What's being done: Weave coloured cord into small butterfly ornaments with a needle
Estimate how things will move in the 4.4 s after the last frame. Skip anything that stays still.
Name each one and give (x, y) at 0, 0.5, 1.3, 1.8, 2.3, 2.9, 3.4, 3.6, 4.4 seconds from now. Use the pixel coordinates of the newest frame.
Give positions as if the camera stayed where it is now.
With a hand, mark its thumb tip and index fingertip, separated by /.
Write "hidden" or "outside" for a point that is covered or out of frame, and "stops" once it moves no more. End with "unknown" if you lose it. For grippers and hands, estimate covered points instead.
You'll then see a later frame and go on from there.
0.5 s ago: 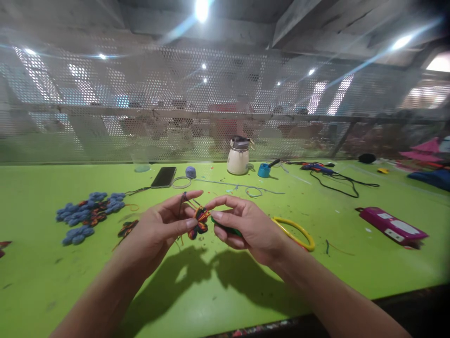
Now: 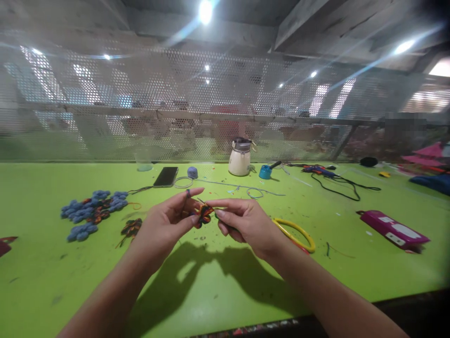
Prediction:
multicoloured woven butterfly ornament: (203, 215) (203, 226) (205, 219) (202, 220) (197, 218) (191, 224) (194, 230) (196, 230) (206, 225)
green-handled hook needle: (221, 217) (220, 220) (218, 225) (218, 228) (215, 213) (229, 213) (223, 221) (221, 214) (216, 212)
left hand: (206, 214)/(204, 190) (212, 217)/(207, 199) (212, 214)/(212, 198) (207, 210)/(205, 189) (203, 209)/(201, 191) (197, 215)/(198, 205) (197, 225)/(193, 222) (202, 221)/(202, 204) (214, 216)/(188, 178)
right hand: (215, 213)/(202, 203) (215, 220)/(196, 214) (206, 212)/(205, 210) (209, 211)/(207, 210) (216, 214)/(211, 212) (223, 216)/(218, 216) (221, 221)/(219, 225) (221, 217)/(219, 221) (207, 216)/(208, 216)

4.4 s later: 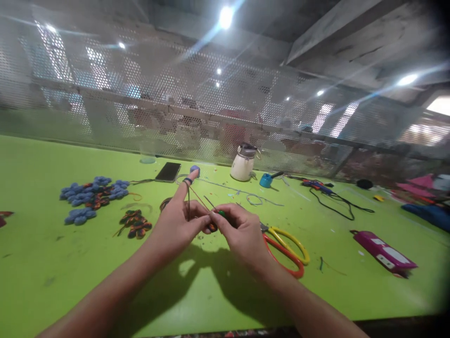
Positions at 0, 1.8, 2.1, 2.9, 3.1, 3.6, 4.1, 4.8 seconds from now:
multicoloured woven butterfly ornament: (210, 224) (230, 209) (214, 216) (211, 218) (215, 212) (205, 212) (205, 212) (206, 217)
green-handled hook needle: (220, 213) (240, 198) (229, 207) (228, 221) (227, 220) (234, 209) stops
right hand: (212, 216)/(211, 216) (232, 198)/(233, 200) (218, 205)/(220, 207) (216, 215)/(215, 207) (218, 209)/(217, 201) (226, 213)/(221, 199) (229, 213)/(224, 201) (227, 215)/(223, 211)

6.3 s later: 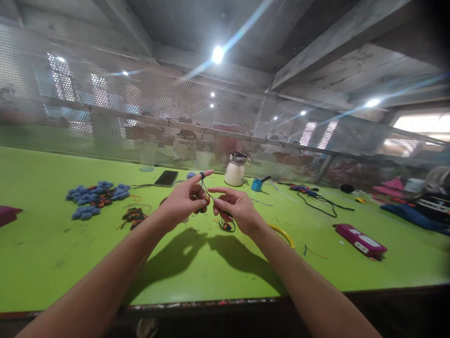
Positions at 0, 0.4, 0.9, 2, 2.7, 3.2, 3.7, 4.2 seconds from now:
multicoloured woven butterfly ornament: (202, 204) (205, 199) (197, 197) (200, 202) (204, 203) (200, 198) (194, 199) (196, 195)
green-handled hook needle: (220, 207) (222, 207) (222, 194) (220, 198) (221, 204) (227, 194) (222, 195) (226, 195)
left hand: (212, 202)/(211, 172) (212, 201)/(219, 181) (201, 191)/(205, 169) (204, 198)/(213, 182) (208, 198)/(213, 174) (201, 193)/(206, 171) (199, 194)/(207, 175) (197, 192)/(202, 180)
right hand: (213, 201)/(207, 191) (215, 197)/(212, 192) (219, 197)/(215, 193) (219, 201)/(215, 199) (217, 194)/(215, 195) (223, 197)/(217, 194) (220, 198)/(217, 197) (223, 199)/(218, 199)

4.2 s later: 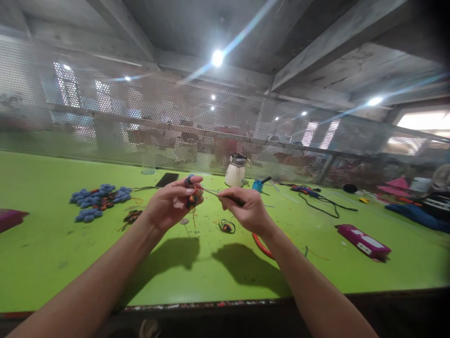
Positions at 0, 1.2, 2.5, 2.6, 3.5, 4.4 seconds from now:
multicoloured woven butterfly ornament: (194, 196) (209, 212) (205, 214) (205, 214) (200, 212) (200, 214)
green-handled hook needle: (224, 196) (224, 195) (219, 201) (220, 200) (218, 199) (218, 205)
right hand: (221, 200)/(216, 200) (214, 199)/(218, 201) (214, 204)/(210, 201) (214, 204)/(210, 200) (215, 200)/(211, 196) (212, 205)/(209, 201)

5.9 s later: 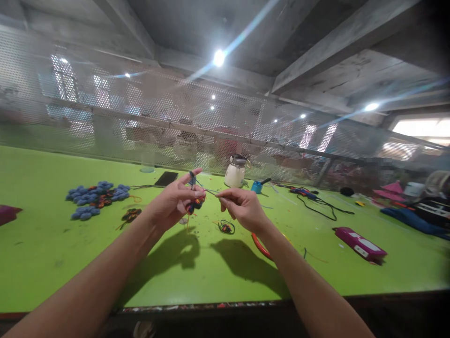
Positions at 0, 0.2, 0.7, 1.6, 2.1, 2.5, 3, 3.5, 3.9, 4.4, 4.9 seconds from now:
multicoloured woven butterfly ornament: (193, 204) (193, 203) (198, 209) (197, 210) (207, 209) (210, 207) (213, 207) (210, 208) stops
left hand: (204, 195)/(203, 170) (201, 195)/(203, 172) (212, 201)/(210, 176) (210, 206)/(215, 186) (216, 209)/(215, 182) (217, 213)/(216, 182) (215, 211)/(214, 183) (214, 210)/(216, 187) (215, 216)/(219, 192) (211, 216)/(213, 192) (212, 214)/(214, 193)
right hand: (220, 201)/(215, 199) (220, 201)/(216, 200) (216, 199)/(214, 199) (216, 200)/(213, 199) (220, 196)/(215, 191) (221, 194)/(217, 193) (216, 206)/(216, 206) (216, 204)/(215, 204) (214, 200)/(218, 209) (213, 199)/(215, 207) (213, 210)/(215, 211)

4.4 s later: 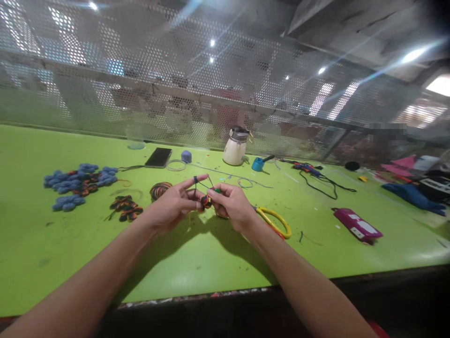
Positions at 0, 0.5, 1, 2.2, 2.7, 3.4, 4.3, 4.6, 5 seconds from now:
multicoloured woven butterfly ornament: (206, 202) (205, 201) (203, 202) (200, 201) (198, 193) (195, 190) (193, 201) (192, 202) (193, 205)
green-handled hook needle: (217, 192) (215, 193) (215, 194) (216, 196) (218, 187) (216, 188) (220, 201) (221, 204) (218, 209)
left hand: (204, 210)/(207, 177) (206, 207)/(208, 180) (206, 203)/(207, 181) (204, 211)/(209, 178) (203, 201)/(207, 166) (198, 193)/(201, 171) (197, 201)/(204, 184) (198, 202)/(205, 186) (200, 206)/(205, 190)
right hand: (205, 192)/(209, 198) (206, 201)/(209, 201) (206, 200)/(210, 200) (213, 201)/(205, 197) (215, 193)/(206, 188) (213, 192)/(203, 186) (223, 203)/(204, 201) (224, 205)/(204, 204) (225, 207)/(205, 209)

